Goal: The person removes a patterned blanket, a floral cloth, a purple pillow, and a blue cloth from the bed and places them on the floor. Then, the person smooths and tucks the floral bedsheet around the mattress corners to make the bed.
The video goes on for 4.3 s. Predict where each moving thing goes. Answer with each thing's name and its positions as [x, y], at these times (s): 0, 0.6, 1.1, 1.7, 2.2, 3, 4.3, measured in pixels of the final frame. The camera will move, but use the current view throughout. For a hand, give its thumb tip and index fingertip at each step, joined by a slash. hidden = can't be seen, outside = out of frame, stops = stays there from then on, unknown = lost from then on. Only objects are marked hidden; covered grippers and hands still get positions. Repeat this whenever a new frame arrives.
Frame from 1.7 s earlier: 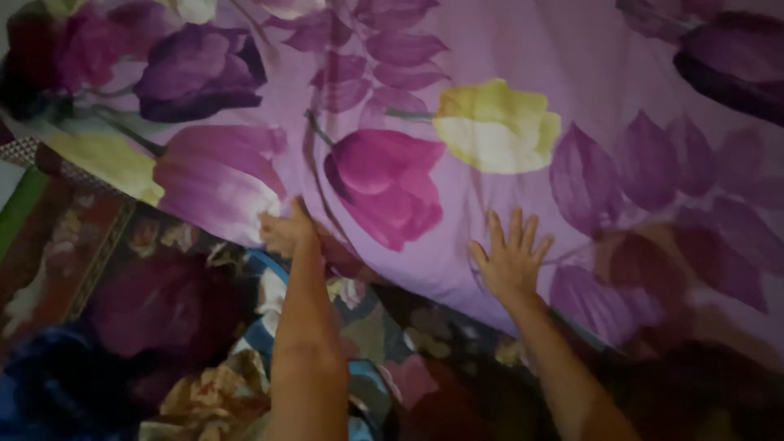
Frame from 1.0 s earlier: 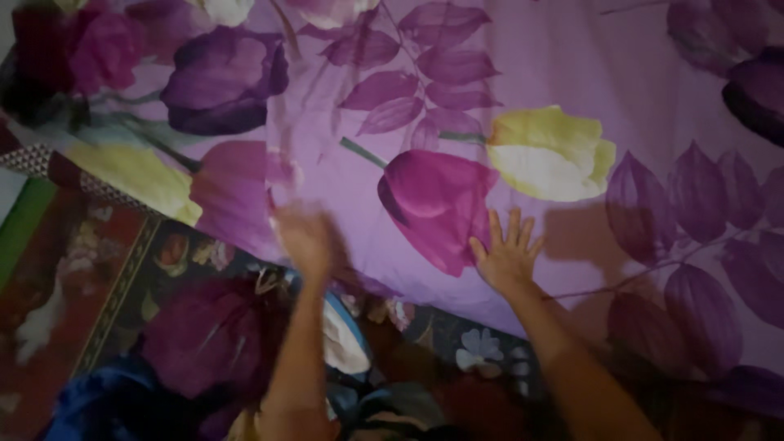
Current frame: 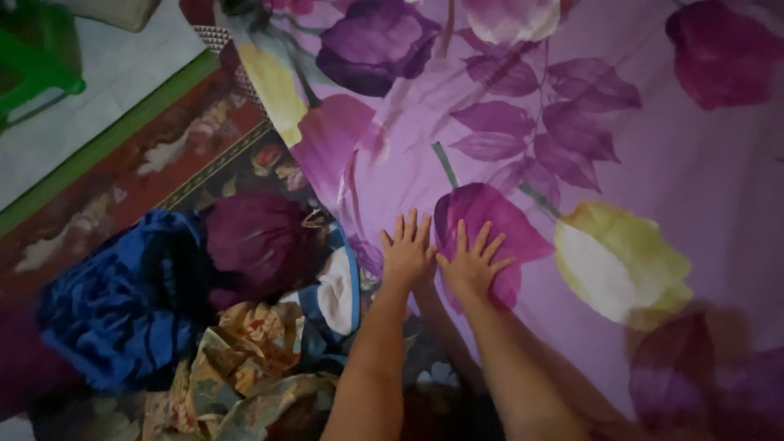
purple bolster pillow: [233, 257] [233, 257] [233, 257] [242, 249] [225, 284] [223, 345] [223, 345]
dark blue cloth: [129, 300] [129, 300] [129, 300] [134, 304] [127, 317] [107, 356] [107, 356]
blue and white patterned blanket: [331, 296] [331, 296] [331, 296] [298, 303] [301, 347] [258, 425] hidden
left hand: [432, 246]/[424, 214] [423, 247]/[423, 215] [399, 229]/[402, 200] [320, 223]/[317, 217] [308, 286]/[302, 266] [312, 277]/[293, 253] [404, 158]/[395, 131]
right hand: [435, 254]/[462, 219] [430, 250]/[448, 219] [392, 239]/[406, 208] [327, 240]/[331, 213] [294, 276]/[288, 282] [314, 277]/[290, 252] [405, 158]/[407, 133]

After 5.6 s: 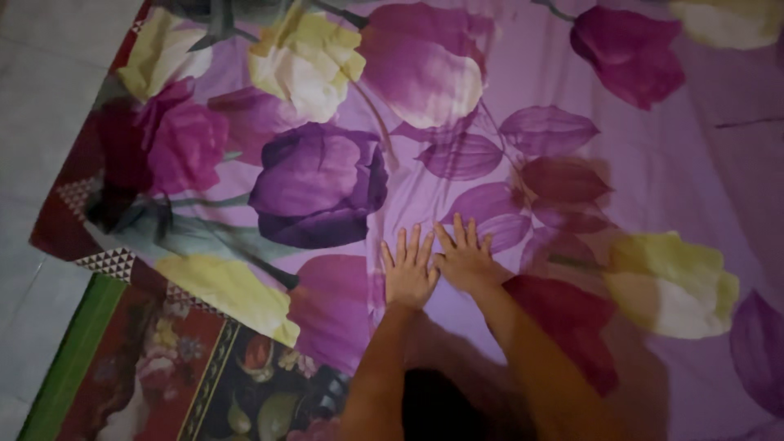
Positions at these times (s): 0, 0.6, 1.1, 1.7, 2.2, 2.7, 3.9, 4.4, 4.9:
purple tulip-print bedsheet: [490, 184] [508, 189] [503, 182] [477, 170] [469, 145] [476, 169] [460, 160] [469, 172] [478, 181]
left hand: [437, 270]/[431, 236] [439, 253]/[423, 225] [468, 189]/[458, 153] [478, 147]/[480, 120] [463, 156]/[469, 127] [453, 168]/[460, 142] [362, 219]/[344, 202] [341, 238]/[333, 228] [355, 284]/[362, 260]
right hand: [435, 258]/[439, 224] [488, 222]/[512, 197] [567, 205]/[581, 171] [485, 137]/[499, 113] [472, 143]/[484, 115] [461, 203]/[484, 179] [398, 230]/[419, 203] [394, 240]/[419, 214] [409, 244]/[434, 214]

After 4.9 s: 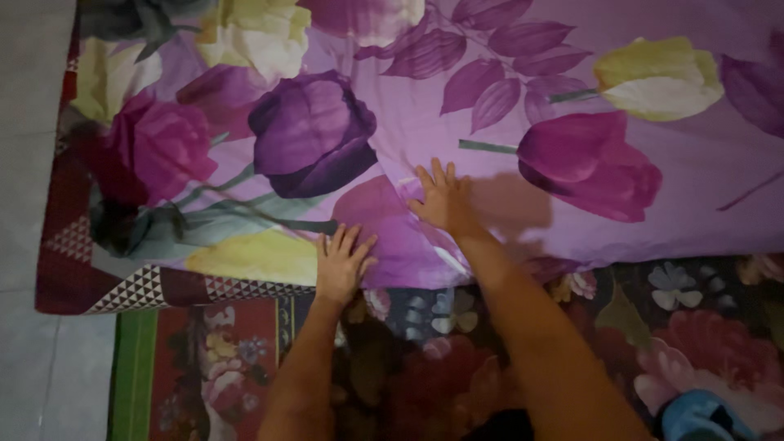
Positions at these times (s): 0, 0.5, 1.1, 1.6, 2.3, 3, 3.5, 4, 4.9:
purple tulip-print bedsheet: [441, 135] [432, 122] [434, 115] [432, 122] [447, 131] [440, 130] [425, 145] [417, 143] [383, 144]
left hand: [377, 259]/[375, 232] [316, 274]/[318, 266] [276, 207]/[251, 212] [238, 204]/[211, 214] [388, 197]/[372, 166] [397, 226]/[374, 205] [279, 222]/[239, 247] [225, 244]/[197, 241] [164, 202]/[151, 209]
right hand: [410, 203]/[421, 166] [394, 235]/[390, 195] [411, 181]/[424, 153] [397, 179]/[404, 147] [476, 166]/[490, 143] [457, 226]/[454, 202] [453, 234]/[455, 222] [431, 209]/[427, 184] [293, 221]/[288, 189]

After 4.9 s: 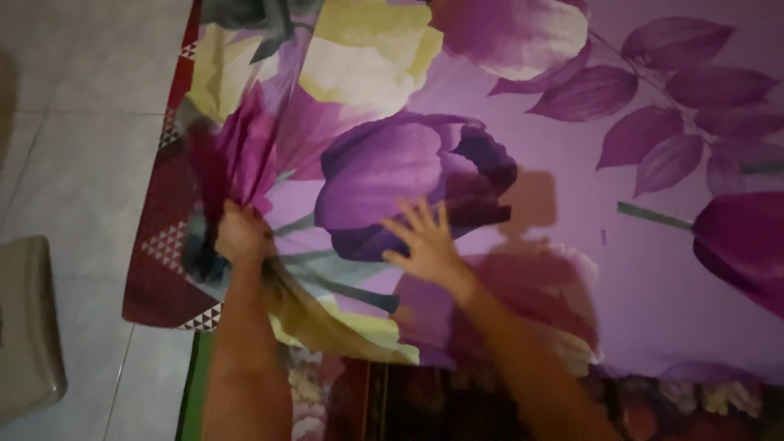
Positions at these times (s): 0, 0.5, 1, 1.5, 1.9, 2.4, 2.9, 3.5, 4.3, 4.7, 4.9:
purple tulip-print bedsheet: [490, 178] [501, 181] [540, 167] [566, 164] [586, 168] [565, 162] [572, 155] [571, 169] [534, 191] [521, 191] [519, 195]
red patterned mattress: [472, 184] [472, 184] [472, 184] [472, 184] [472, 184] [503, 159] [507, 153] [504, 168] [482, 193] [460, 173] [460, 173]
left hand: [253, 206]/[238, 210] [274, 169]/[256, 162] [455, 167]/[445, 131] [516, 234]/[507, 205] [485, 252]/[457, 239] [448, 270]/[472, 244] [468, 263]/[489, 247] [444, 285]/[459, 267] [395, 302]/[401, 287] [389, 322]/[376, 315] [360, 307]/[346, 311]
right hand: [388, 256]/[388, 220] [432, 193]/[443, 160] [442, 222]/[448, 207] [578, 233]/[598, 210] [593, 263]/[600, 245] [600, 270]/[603, 269] [624, 293]/[615, 282] [626, 250]/[611, 244] [554, 325]/[549, 333] [523, 255]/[529, 222] [516, 255]/[523, 223]

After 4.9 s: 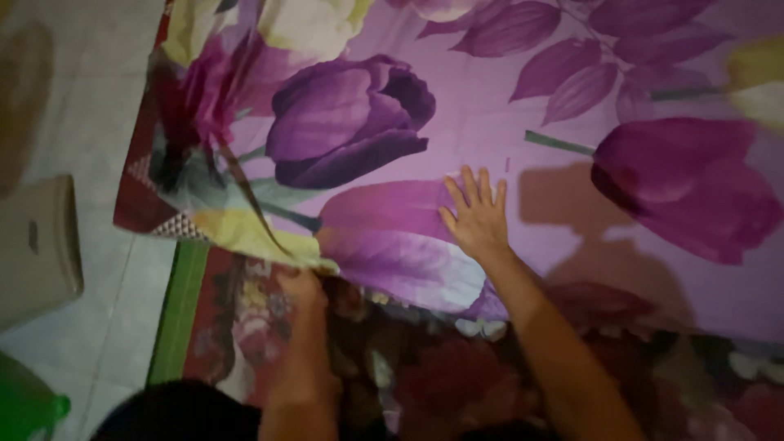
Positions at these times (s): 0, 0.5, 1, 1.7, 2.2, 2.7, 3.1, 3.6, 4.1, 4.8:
purple tulip-print bedsheet: [478, 153] [454, 124] [395, 139] [337, 107] [345, 96] [334, 102] [322, 105] [289, 122] [278, 130] [264, 136]
red patterned mattress: [466, 153] [466, 153] [466, 153] [466, 153] [466, 153] [466, 153] [466, 153] [466, 153] [466, 153] [366, 134]
left hand: [305, 256]/[293, 258] [267, 147]/[242, 135] [275, 173]/[257, 143] [223, 119]/[212, 97] [185, 103]/[146, 95] [131, 107]/[112, 105] [134, 149]/[139, 167] [150, 176]/[166, 170] [138, 173]/[149, 167] [112, 194]/[114, 189]
right hand: [444, 211]/[451, 178] [460, 233]/[464, 194] [348, 207]/[358, 178] [298, 174]/[309, 144] [242, 131]/[247, 101] [221, 124]/[230, 91] [217, 145]/[220, 116] [181, 207]/[187, 178] [170, 197]/[181, 187] [175, 250]/[177, 241]

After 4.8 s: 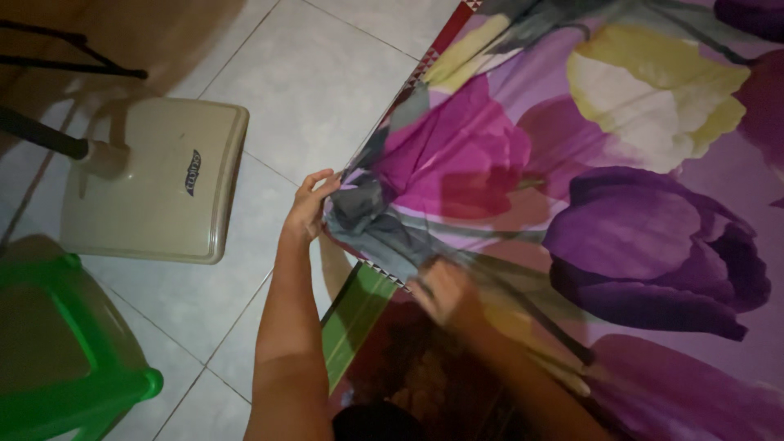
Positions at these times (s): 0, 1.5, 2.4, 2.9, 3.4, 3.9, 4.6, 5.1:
purple tulip-print bedsheet: [588, 208] [583, 153] [588, 153] [597, 168] [580, 207] [565, 211] [554, 199] [557, 199]
red patterned mattress: [582, 208] [585, 185] [585, 185] [585, 185] [585, 185] [572, 217] [564, 208] [566, 209]
left hand: [339, 183]/[332, 172] [383, 83]/[395, 62] [405, 110]/[393, 91] [360, 134]/[347, 136] [375, 188]/[368, 192] [350, 205]/[346, 190] [338, 182]/[341, 182] [344, 194]/[339, 198]
right hand: [412, 287]/[422, 279] [446, 142]/[460, 110] [428, 150]/[448, 116] [405, 226]/[405, 199] [375, 269]/[381, 239] [405, 257]/[399, 243] [389, 291]/[392, 290] [403, 265]/[396, 248]

